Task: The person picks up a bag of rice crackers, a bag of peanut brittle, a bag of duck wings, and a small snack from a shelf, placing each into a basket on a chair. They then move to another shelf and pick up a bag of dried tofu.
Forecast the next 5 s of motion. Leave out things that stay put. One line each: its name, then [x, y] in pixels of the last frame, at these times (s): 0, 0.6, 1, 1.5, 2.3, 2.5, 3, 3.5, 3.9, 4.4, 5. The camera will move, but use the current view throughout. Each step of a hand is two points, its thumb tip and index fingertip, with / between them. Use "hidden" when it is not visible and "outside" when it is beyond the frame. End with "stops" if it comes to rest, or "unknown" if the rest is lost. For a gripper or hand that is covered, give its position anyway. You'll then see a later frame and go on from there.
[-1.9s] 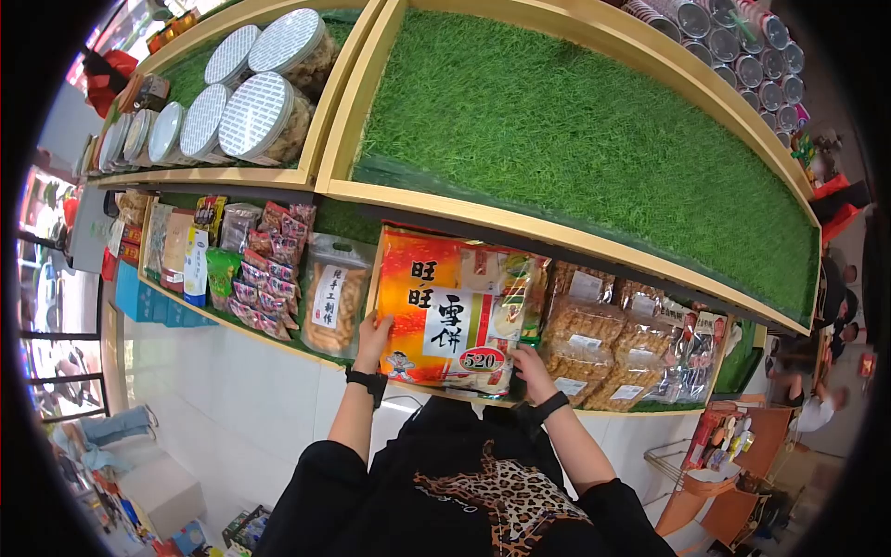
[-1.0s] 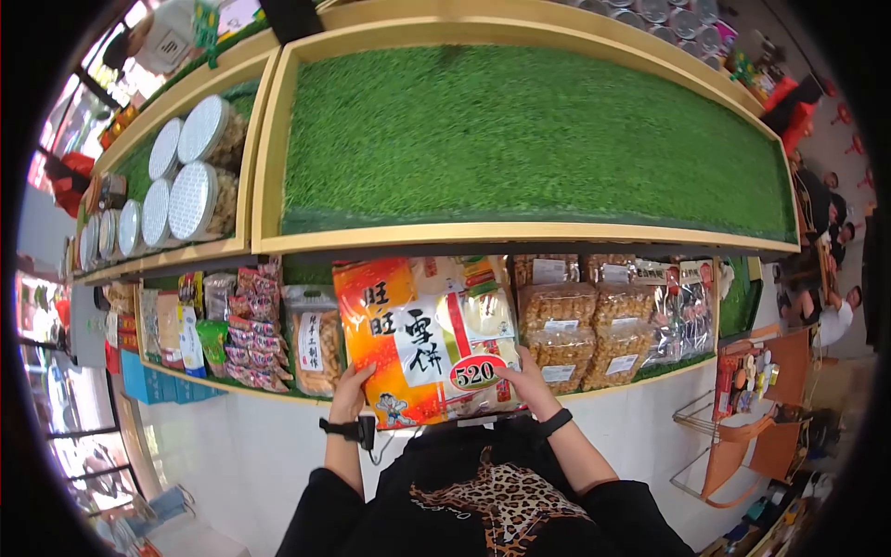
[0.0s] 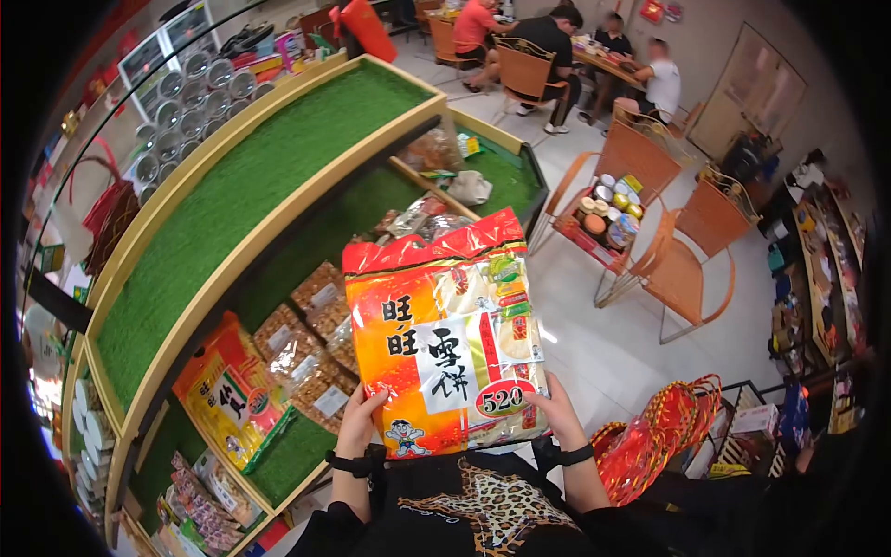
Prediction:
orange and white bag of snow rice crackers: [443, 338] [537, 298] [542, 211] [512, 183] [532, 151] [531, 161] [513, 173] [509, 180] stops
left hand: [385, 392]/[383, 375] [474, 328]/[472, 316] [485, 235]/[482, 228] [472, 205]/[466, 205] [523, 170]/[515, 174] [521, 172]/[515, 176] [498, 185]/[494, 189] [511, 200]/[500, 205] [495, 214]/[486, 222] [501, 303]/[488, 309] [560, 468]/[544, 469]
right hand: [525, 393]/[531, 373] [593, 361]/[596, 347] [597, 271]/[599, 263] [570, 223]/[570, 220] [576, 152]/[568, 152] [573, 162]/[567, 163] [548, 165]/[543, 169] [542, 177]/[543, 171] [535, 175]/[534, 167] [510, 220]/[503, 218] [489, 343]/[482, 347]

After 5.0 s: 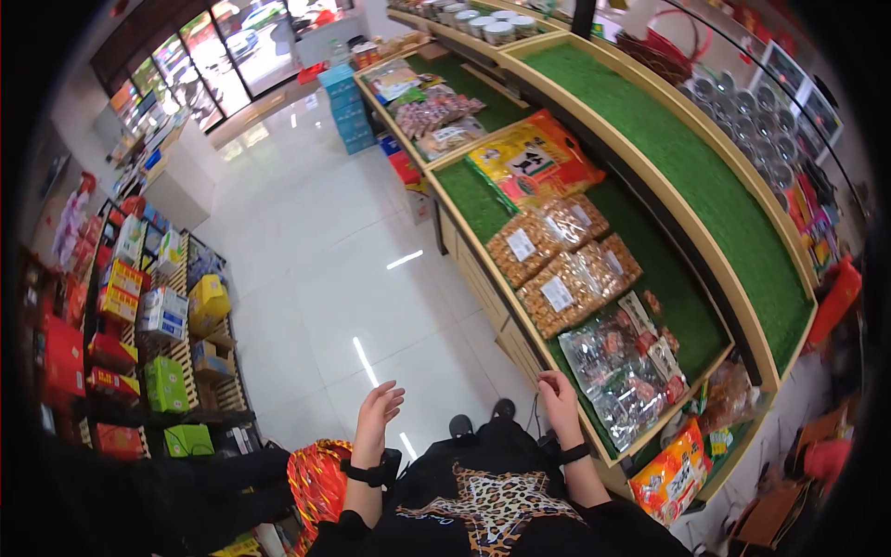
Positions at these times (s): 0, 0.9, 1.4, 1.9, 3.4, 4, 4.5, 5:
yellow bag of senbei rice crackers: [535, 163] [535, 163] [535, 163] [535, 163] [515, 175] [514, 174] [517, 156] [515, 146]
left hand: [389, 394]/[394, 384] [372, 236]/[377, 236] [366, 175]/[371, 178] [380, 124]/[387, 129] [476, 158]/[477, 158] [476, 162]/[476, 161] [476, 152]/[470, 160] [467, 146]/[469, 153]
right hand: [544, 384]/[542, 376] [509, 226]/[508, 223] [491, 199]/[491, 197] [478, 189]/[481, 189] [516, 212]/[532, 226] [526, 207]/[529, 222] [521, 173]/[527, 185] [508, 166]/[526, 174]

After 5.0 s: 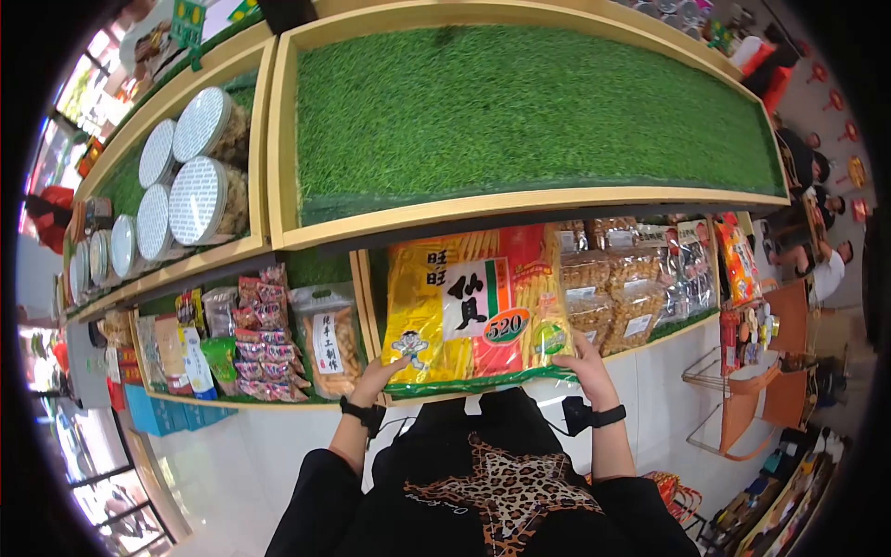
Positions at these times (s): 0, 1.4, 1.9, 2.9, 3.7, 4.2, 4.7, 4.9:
yellow bag of senbei rice crackers: [473, 304] [719, 399] [740, 389] [769, 307] [744, 263] [738, 256] stops
left hand: [407, 360]/[407, 353] [673, 413]/[670, 401] [712, 391]/[710, 381] [755, 316]/[750, 309] [744, 306]/[737, 301] [739, 296]/[731, 288] [742, 315]/[730, 313] [734, 350]/[723, 346]
right hand: [554, 359]/[558, 328] [716, 476]/[721, 460] [731, 462]/[733, 451] [781, 366]/[779, 356] [771, 287]/[767, 281] [765, 278]/[762, 274] [768, 290]/[772, 279] [765, 298]/[767, 286]

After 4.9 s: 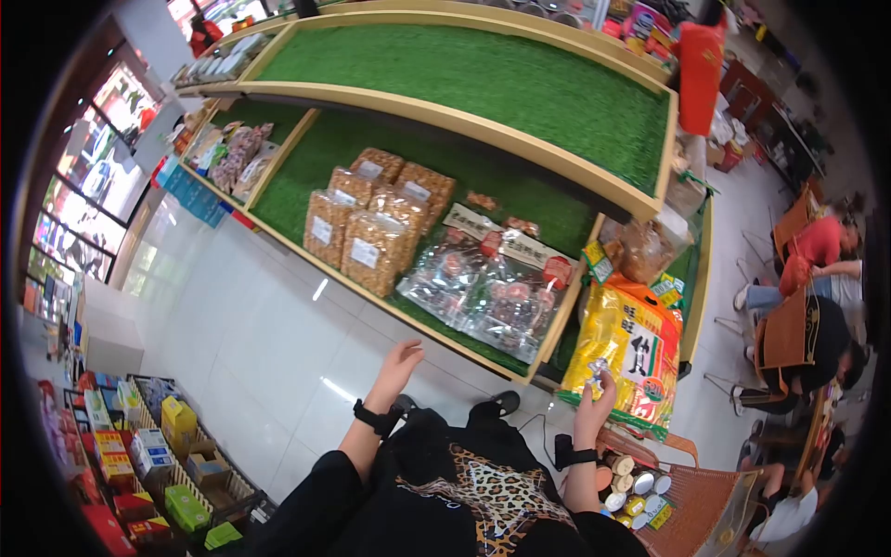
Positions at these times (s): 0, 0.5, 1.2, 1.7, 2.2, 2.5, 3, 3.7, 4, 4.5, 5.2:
clear pack of peanut brittle: [324, 228] [324, 228] [324, 228] [324, 228] [324, 228] [324, 228] [321, 223] [314, 239] [308, 213] [323, 244] [384, 412]
left hand: [422, 354]/[421, 343] [261, 388]/[263, 376] [219, 327]/[223, 322] [241, 247]/[247, 245] [267, 181]/[273, 181] [295, 181]/[303, 181] [296, 207]/[309, 190] [285, 223]/[301, 210] [285, 185]/[303, 176] [306, 197]/[324, 201] [352, 385]/[398, 371]
right hand: [588, 388]/[604, 374] [435, 364]/[441, 351] [373, 263]/[375, 251] [359, 223]/[364, 214] [342, 207]/[349, 199] [331, 200]/[341, 188] [321, 219]/[333, 203] [309, 245]/[327, 227] [302, 219]/[332, 209] [307, 264]/[331, 266] [343, 448]/[384, 453]

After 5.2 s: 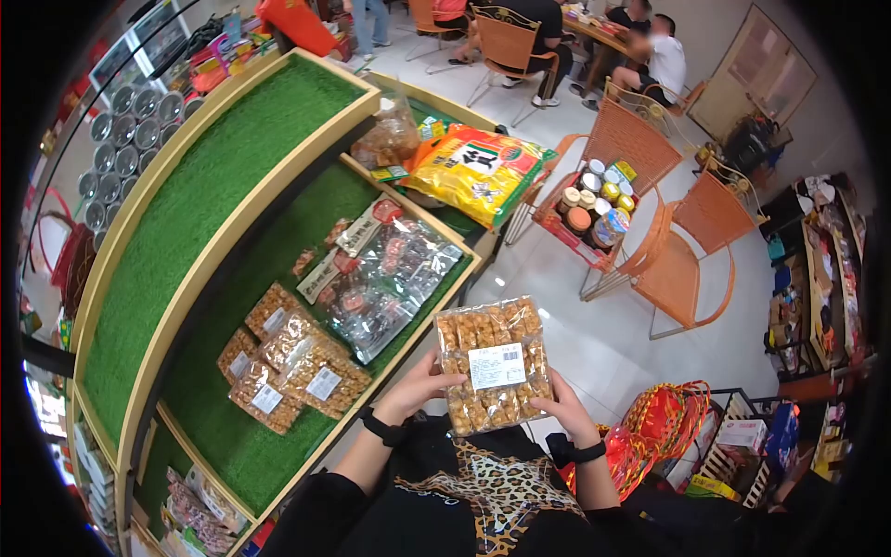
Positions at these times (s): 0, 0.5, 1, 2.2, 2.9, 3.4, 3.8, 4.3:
clear pack of peanut brittle: [493, 365] [524, 323] [510, 226] [471, 174] [456, 170] stops
left hand: [464, 377]/[452, 340] [505, 328]/[495, 290] [488, 221]/[477, 194] [479, 181]/[448, 188] [465, 182]/[441, 190] [444, 227]/[432, 226] [462, 373]/[447, 371] [496, 490]/[483, 490]
right hand: [530, 402]/[535, 367] [556, 364]/[564, 330] [542, 256]/[549, 230] [503, 169]/[489, 156] [486, 168]/[476, 154] [494, 163]/[482, 149] [490, 256]/[467, 251] [461, 335]/[432, 333]

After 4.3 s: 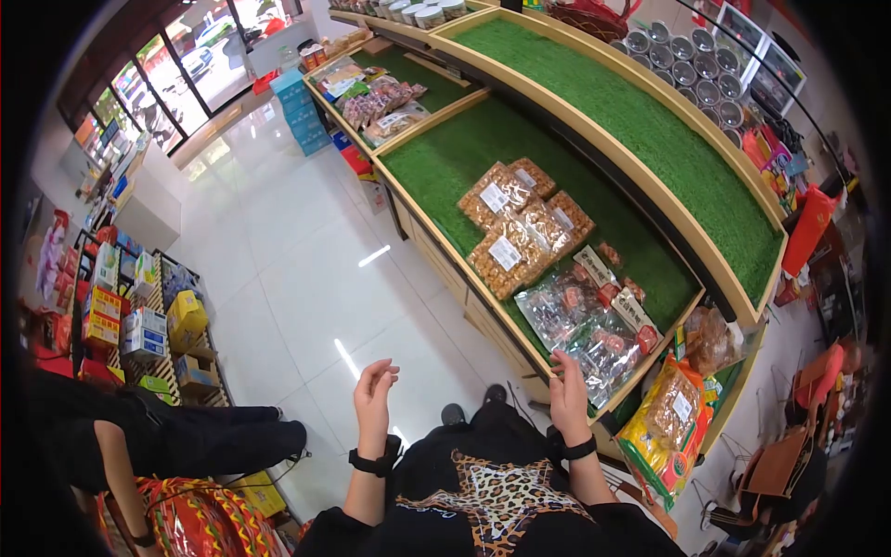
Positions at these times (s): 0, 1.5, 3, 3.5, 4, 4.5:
clear pack of peanut brittle: [507, 255] [507, 255] [554, 206] [554, 275] [579, 416] [578, 475]
left hand: [387, 373]/[390, 362] [497, 183]/[501, 182] [525, 180]/[536, 176] [539, 239]/[556, 243] [579, 385]/[592, 380] [586, 452]/[600, 446]
right hand: [550, 382]/[558, 354] [552, 257]/[571, 250] [544, 243]/[569, 251] [532, 307]/[562, 321] [533, 451]/[561, 460] [524, 500]/[551, 515]

